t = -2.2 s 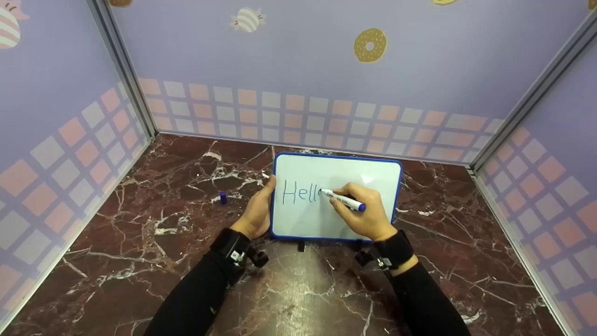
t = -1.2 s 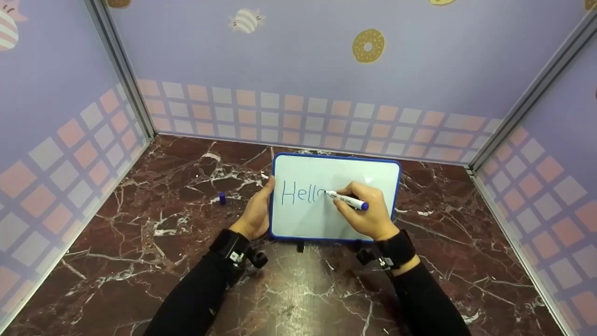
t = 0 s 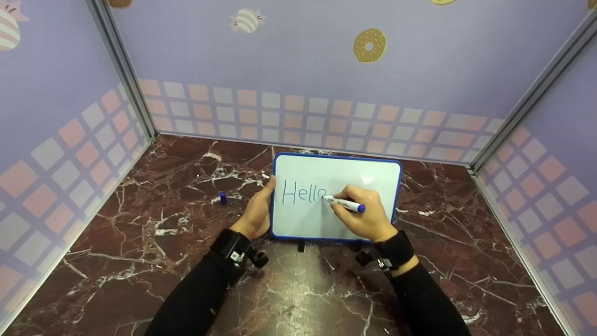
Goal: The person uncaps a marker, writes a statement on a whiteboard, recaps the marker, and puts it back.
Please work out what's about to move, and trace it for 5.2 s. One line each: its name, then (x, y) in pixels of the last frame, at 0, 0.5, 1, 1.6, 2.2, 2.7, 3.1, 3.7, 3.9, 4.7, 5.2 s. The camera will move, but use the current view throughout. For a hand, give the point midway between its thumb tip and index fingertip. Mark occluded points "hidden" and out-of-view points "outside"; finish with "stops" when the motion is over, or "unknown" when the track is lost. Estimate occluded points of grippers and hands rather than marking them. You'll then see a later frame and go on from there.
white marker with blue end: (343, 203) (343, 203) (341, 202) (347, 200) (353, 201) (355, 200) (357, 199) (356, 199) (356, 200) (356, 203) (356, 205)
right hand: (330, 199) (329, 200) (328, 200) (333, 196) (340, 196) (342, 196) (343, 196) (342, 195) (342, 197) (342, 200) (343, 203)

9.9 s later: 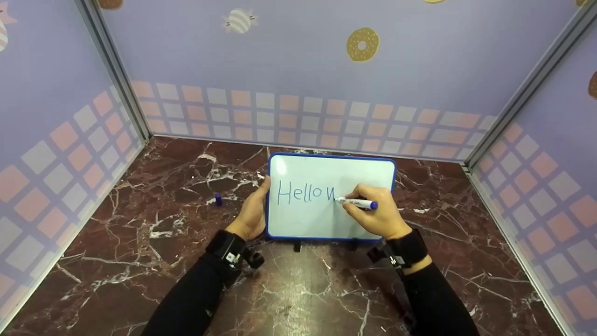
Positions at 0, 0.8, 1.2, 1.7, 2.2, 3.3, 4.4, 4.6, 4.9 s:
white marker with blue end: (356, 203) (359, 198) (361, 197) (362, 197) (362, 197) (364, 201) (365, 198) stops
right hand: (343, 200) (344, 195) (347, 193) (347, 192) (347, 194) (350, 198) (351, 194) stops

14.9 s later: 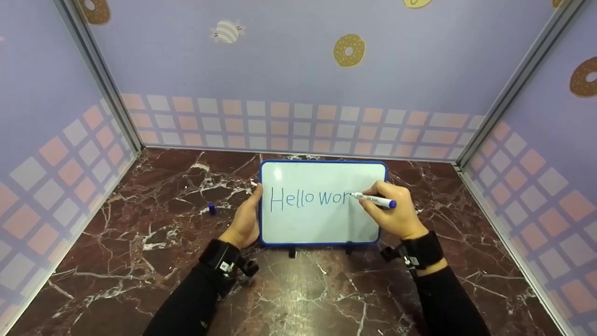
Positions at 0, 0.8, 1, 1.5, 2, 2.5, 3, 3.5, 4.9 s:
white marker with blue end: (373, 199) (376, 198) (375, 199) (374, 201) (374, 202) (374, 204) (374, 205) (375, 204) (388, 195)
right hand: (359, 195) (362, 194) (362, 193) (361, 198) (360, 199) (361, 201) (362, 202) (363, 202) (375, 191)

